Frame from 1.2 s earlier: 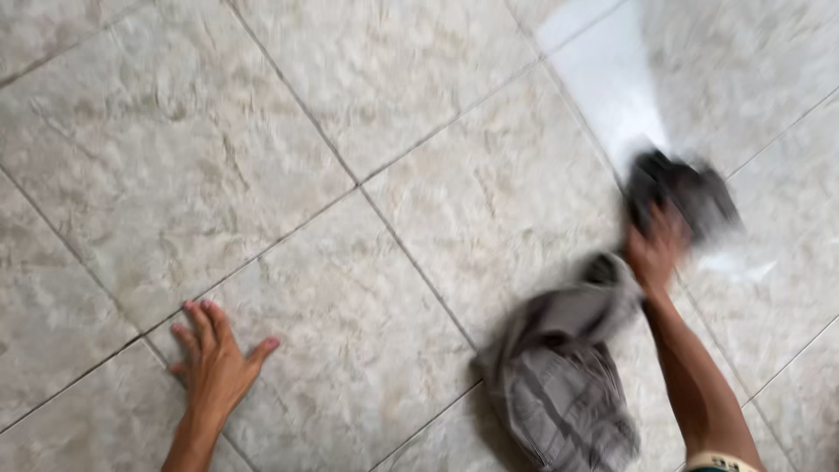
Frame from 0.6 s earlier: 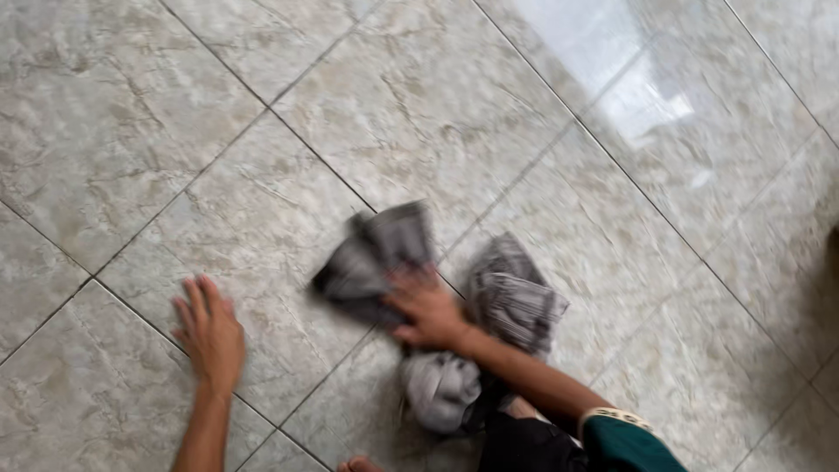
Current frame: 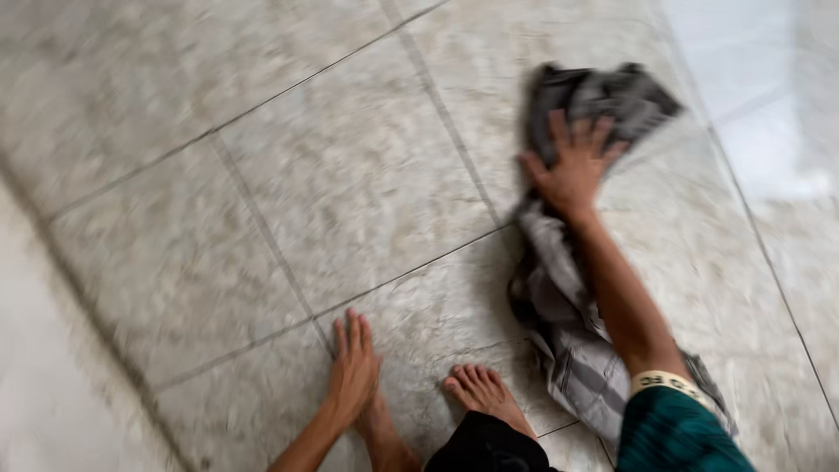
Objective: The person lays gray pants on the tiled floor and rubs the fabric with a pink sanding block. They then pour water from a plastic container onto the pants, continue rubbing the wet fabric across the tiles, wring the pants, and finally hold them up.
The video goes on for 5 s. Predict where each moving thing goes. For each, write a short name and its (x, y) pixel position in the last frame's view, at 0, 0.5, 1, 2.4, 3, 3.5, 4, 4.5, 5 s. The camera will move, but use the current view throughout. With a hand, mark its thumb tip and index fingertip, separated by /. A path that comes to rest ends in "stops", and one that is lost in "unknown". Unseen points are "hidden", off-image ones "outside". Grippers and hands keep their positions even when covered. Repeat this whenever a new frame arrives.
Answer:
gray pants: (557, 262) (516, 274) (426, 375) (392, 386) (636, 402) (442, 448) (454, 457) (699, 439) outside
left hand: (385, 357)/(366, 321) (110, 443)/(102, 437) (220, 463)/(213, 455) (231, 470)/outside outside outside outside outside (410, 461)/(404, 433)
right hand: (521, 157)/(556, 112) (446, 201)/(448, 161) (344, 407)/(317, 403) outside (506, 395)/(524, 354) outside outside (596, 402)/(599, 374) outside/(595, 454)

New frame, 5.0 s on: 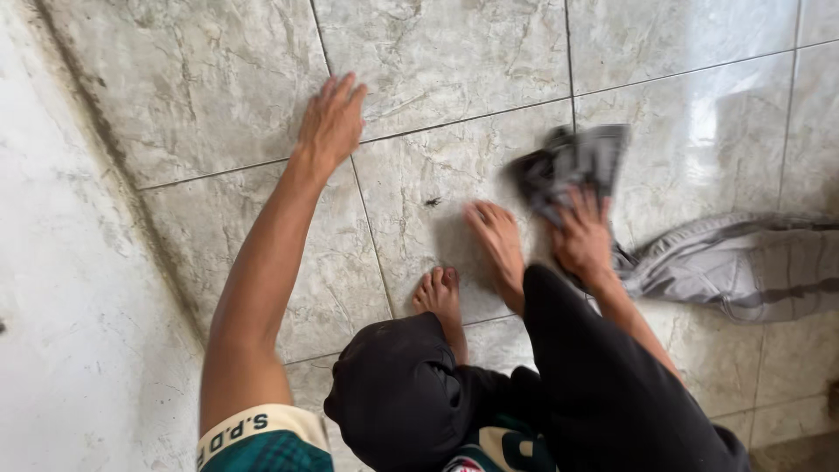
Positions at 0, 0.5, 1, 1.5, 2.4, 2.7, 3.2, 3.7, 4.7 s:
gray pants: (669, 262) (634, 247) (717, 222) (649, 209) (622, 246) (675, 149) (706, 224) (761, 252) hidden
left hand: (371, 112)/(372, 70) (306, 236)/(301, 225) (429, 213)/(426, 192) (381, 247)/(377, 237) (515, 17)/outside (548, 23)/outside (579, 3)/outside (524, 71)/(494, 59) unknown
right hand: (552, 225)/(551, 197) (523, 178)/(545, 147) (679, 143)/(711, 132) (502, 109)/(501, 95) (554, 170)/(562, 152) outside (787, 156)/(838, 167) (831, 159)/(803, 170) unknown

